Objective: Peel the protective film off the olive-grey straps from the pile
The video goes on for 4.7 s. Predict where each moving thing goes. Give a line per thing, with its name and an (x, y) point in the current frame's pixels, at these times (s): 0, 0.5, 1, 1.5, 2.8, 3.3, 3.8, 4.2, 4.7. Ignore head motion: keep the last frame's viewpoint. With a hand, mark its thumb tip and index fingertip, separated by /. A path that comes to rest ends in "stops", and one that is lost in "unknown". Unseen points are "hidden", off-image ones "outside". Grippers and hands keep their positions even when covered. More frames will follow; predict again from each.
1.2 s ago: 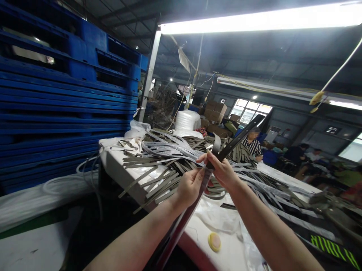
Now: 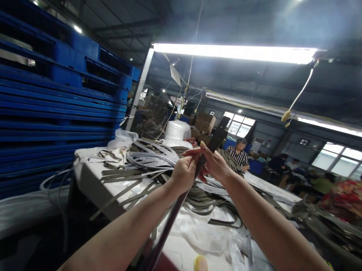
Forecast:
olive-grey strap in clear film: (186, 192) (181, 199) (176, 208) (167, 214) (205, 209) (198, 174) hidden hidden hidden
left hand: (202, 156)/(204, 168) (205, 150)/(206, 163) (207, 151)/(207, 162) (195, 150)/(198, 162) (109, 186)/(109, 187) (157, 185)/(158, 179) (149, 269)/(152, 267) outside outside
right hand: (202, 143)/(186, 156) (206, 138)/(194, 143) (206, 138)/(202, 143) (196, 191)/(189, 182) (280, 173)/(279, 178) (237, 177)/(238, 180) (201, 264)/(200, 258) outside/(200, 264) outside/(208, 265)

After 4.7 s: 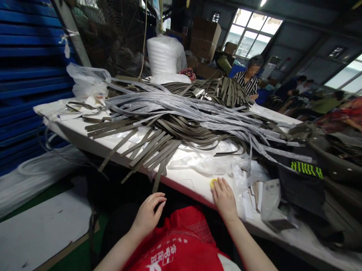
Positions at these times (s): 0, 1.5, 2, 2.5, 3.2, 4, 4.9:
long clear plastic film sleeve: hidden (161, 212) outside (86, 214) (167, 197) (172, 188) (165, 197)
left hand: (162, 202)/(166, 203) (150, 180)/(156, 183) unknown
right hand: (213, 189)/(213, 182) (174, 225)/(168, 222) outside (165, 222)/(167, 223) (187, 198)/(189, 199) (174, 185)/(176, 191) (170, 211)/(175, 215)

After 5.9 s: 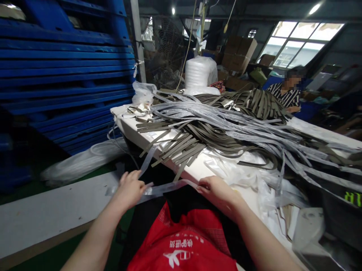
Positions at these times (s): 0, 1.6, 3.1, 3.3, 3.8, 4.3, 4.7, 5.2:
long clear plastic film sleeve: (167, 187) (182, 211) (194, 182) (194, 184) (198, 193) (196, 191) (197, 195) (190, 186)
left hand: (147, 187)/(144, 192) (147, 160)/(145, 159) (196, 192)/(197, 200) (196, 193)/(197, 200) (197, 197)/(203, 201) (193, 197)/(200, 200) (196, 202)/(201, 207) (195, 189)/(195, 195)

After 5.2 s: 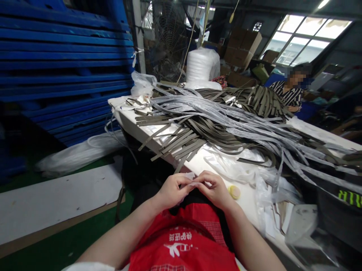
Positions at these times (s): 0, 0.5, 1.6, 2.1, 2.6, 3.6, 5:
long clear plastic film sleeve: (191, 181) (188, 178) (179, 176) (181, 179) (183, 178) (188, 168) (191, 207)
bare olive-grey straps: hidden hidden hidden hidden (210, 142) (248, 130) (209, 166)
left hand: (196, 184)/(196, 190) (193, 183)/(188, 195) (183, 181)/(179, 190) (186, 184)/(181, 194) (188, 179)/(187, 186) (189, 157)/(189, 160) (198, 211)/(199, 223)
right hand: (195, 185)/(194, 185) (186, 183)/(193, 185) (209, 145)/(209, 142) (211, 145)/(210, 144) (205, 143)/(206, 145) (266, 147)/(258, 155) (199, 166)/(196, 175)

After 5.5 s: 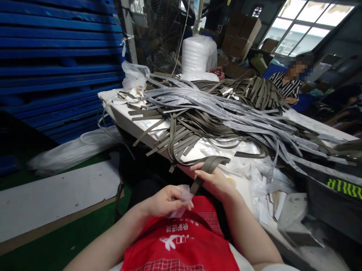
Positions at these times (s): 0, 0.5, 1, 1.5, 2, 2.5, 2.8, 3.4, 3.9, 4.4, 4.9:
long clear plastic film sleeve: (183, 199) (176, 183) (180, 187) (180, 184) (182, 189) (185, 190) (184, 185) (177, 186) (183, 188) (185, 188) (185, 191)
bare olive-grey straps: (207, 166) (200, 166) (215, 175) (209, 170) (211, 172) (208, 171) (206, 174) (222, 176) (220, 172) (221, 172) (218, 177)
left hand: (189, 202)/(192, 210) (183, 182)/(184, 187) (187, 191)/(186, 200) (181, 192)/(182, 199) (181, 197)/(179, 206) (185, 197)/(182, 208) (185, 192)/(184, 200) (184, 190)/(179, 196) (187, 196)/(184, 204) (188, 197)/(185, 205) (188, 197)/(184, 208)
right hand: (196, 172)/(192, 170) (189, 171)/(186, 178) (208, 171)/(204, 189) (203, 168)/(196, 170) (206, 170)/(198, 170) (196, 176)/(189, 177) (195, 171)/(187, 174) (233, 159)/(219, 168) (252, 156)/(230, 160) (252, 155)/(230, 160) (242, 158)/(224, 164)

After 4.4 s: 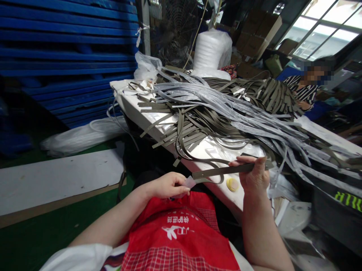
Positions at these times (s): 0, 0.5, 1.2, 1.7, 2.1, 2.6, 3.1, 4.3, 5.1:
long clear plastic film sleeve: (189, 182) (190, 185) (193, 182) (193, 177) (193, 172) (194, 174) (198, 172) hidden hidden
bare olive-grey straps: (227, 170) (225, 175) (223, 170) (220, 169) (218, 168) (219, 169) (218, 170) (213, 169) (216, 156)
left hand: (193, 191)/(188, 199) (193, 191)/(187, 201) (196, 179)/(196, 190) (196, 182)/(193, 190) (195, 174)/(193, 185) (201, 184)/(189, 188) (202, 177)/(196, 187) (200, 172)/(198, 184) (196, 160)/(196, 170)
right hand: (263, 157)/(238, 160) (252, 158)/(232, 163) (245, 155)/(221, 159) (211, 165)/(208, 178) unknown

